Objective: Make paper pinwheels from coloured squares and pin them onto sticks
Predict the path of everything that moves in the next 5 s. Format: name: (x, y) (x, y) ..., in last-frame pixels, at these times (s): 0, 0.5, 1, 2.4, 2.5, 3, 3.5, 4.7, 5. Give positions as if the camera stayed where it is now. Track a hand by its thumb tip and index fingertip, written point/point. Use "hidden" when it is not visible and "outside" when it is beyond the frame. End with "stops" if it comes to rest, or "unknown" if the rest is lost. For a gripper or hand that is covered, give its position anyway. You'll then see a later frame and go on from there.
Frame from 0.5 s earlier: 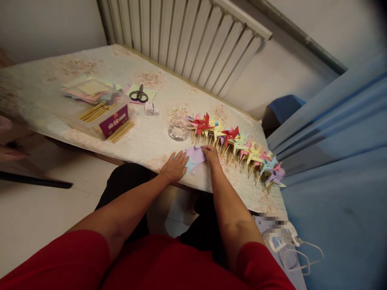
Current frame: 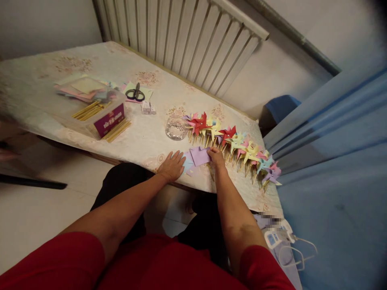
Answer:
purple paper square: (200, 155) (205, 160) (194, 171) (189, 192) (188, 192) (185, 182) (184, 189) (194, 191) (193, 191)
left hand: (183, 167)/(186, 158) (184, 164)/(185, 156) (197, 173)/(196, 170) (191, 192)/(190, 181) (191, 192)/(190, 181) (183, 183)/(181, 178) (190, 187)/(188, 185) (186, 190)/(182, 192) (184, 190)/(181, 191)
right hand: (207, 149)/(207, 150) (213, 155)/(214, 155) (205, 169)/(205, 167) (199, 178)/(198, 181) (198, 178)/(197, 181) (207, 187)/(206, 182) (191, 196)/(185, 183) (196, 192)/(197, 185) (195, 192)/(195, 185)

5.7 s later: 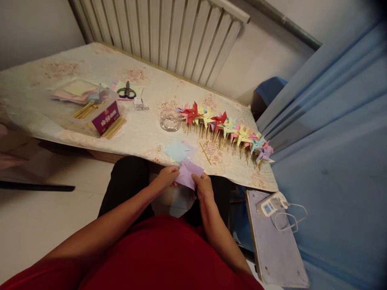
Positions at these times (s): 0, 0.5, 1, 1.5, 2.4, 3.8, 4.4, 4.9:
purple paper square: (189, 174) (195, 171) (199, 163) (201, 162) (201, 162) (204, 159) stops
light blue paper square: (177, 151) (177, 151) (177, 151) (178, 151) (176, 142) (157, 136) stops
left hand: (182, 174)/(180, 176) (179, 174)/(177, 177) (165, 157)/(165, 157) (169, 153)/(165, 151) (170, 142)/(164, 142) (181, 155)/(182, 157) (184, 152)/(184, 152) (184, 142)/(184, 142)
right hand: (192, 174)/(192, 171) (198, 171)/(198, 168) (203, 162)/(201, 159) (204, 160)/(203, 159) (205, 160)/(203, 158) stops

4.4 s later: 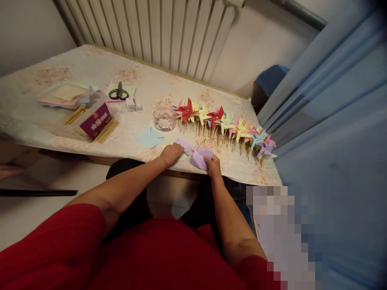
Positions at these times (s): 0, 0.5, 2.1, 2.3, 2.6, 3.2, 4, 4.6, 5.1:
purple paper square: (184, 147) (185, 142) (176, 150) (176, 149) (176, 149) (176, 148) (177, 152) (173, 155) (179, 154)
left hand: (180, 152)/(180, 152) (179, 142)/(180, 142) (173, 149)/(173, 148) (171, 149)/(171, 147) (167, 149)/(169, 146) (167, 146)/(170, 143) (171, 144)/(176, 145) (169, 141)/(173, 138) (180, 157)/(181, 149)

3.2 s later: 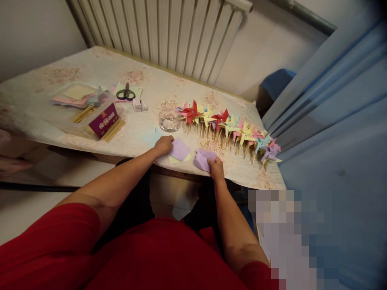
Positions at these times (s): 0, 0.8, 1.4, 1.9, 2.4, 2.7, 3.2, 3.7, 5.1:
purple paper square: (204, 160) (204, 160) (204, 160) (204, 160) (204, 159) (201, 161) (188, 166) (184, 166) (179, 151)
left hand: (171, 146)/(174, 144) (175, 145)/(180, 146) (173, 141)/(177, 139) (184, 158)/(184, 150) (184, 159)/(185, 150) (189, 159)/(188, 154) (182, 165)/(176, 166) (183, 170)/(177, 168) (172, 155)/(173, 153)
right hand: (208, 159)/(207, 156) (208, 159)/(207, 157) (208, 159)/(207, 157) (208, 159)/(207, 157) (208, 159)/(207, 156) (204, 161)/(204, 157) (192, 169)/(192, 165) (190, 173)/(191, 170) (187, 155)/(185, 155)

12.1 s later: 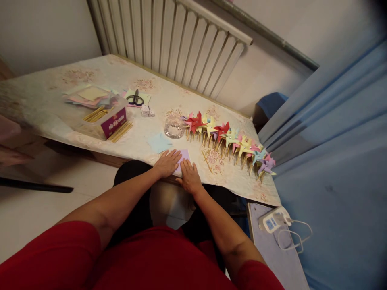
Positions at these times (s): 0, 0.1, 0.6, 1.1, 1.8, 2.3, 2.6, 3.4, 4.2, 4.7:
left hand: (179, 163)/(182, 156) (179, 163)/(183, 156) (179, 163)/(182, 156) (178, 163)/(182, 156) (178, 163)/(182, 156) (178, 163)/(183, 156) (178, 164)/(183, 156) (179, 163)/(182, 156) (175, 172)/(179, 163) (173, 172)/(179, 163)

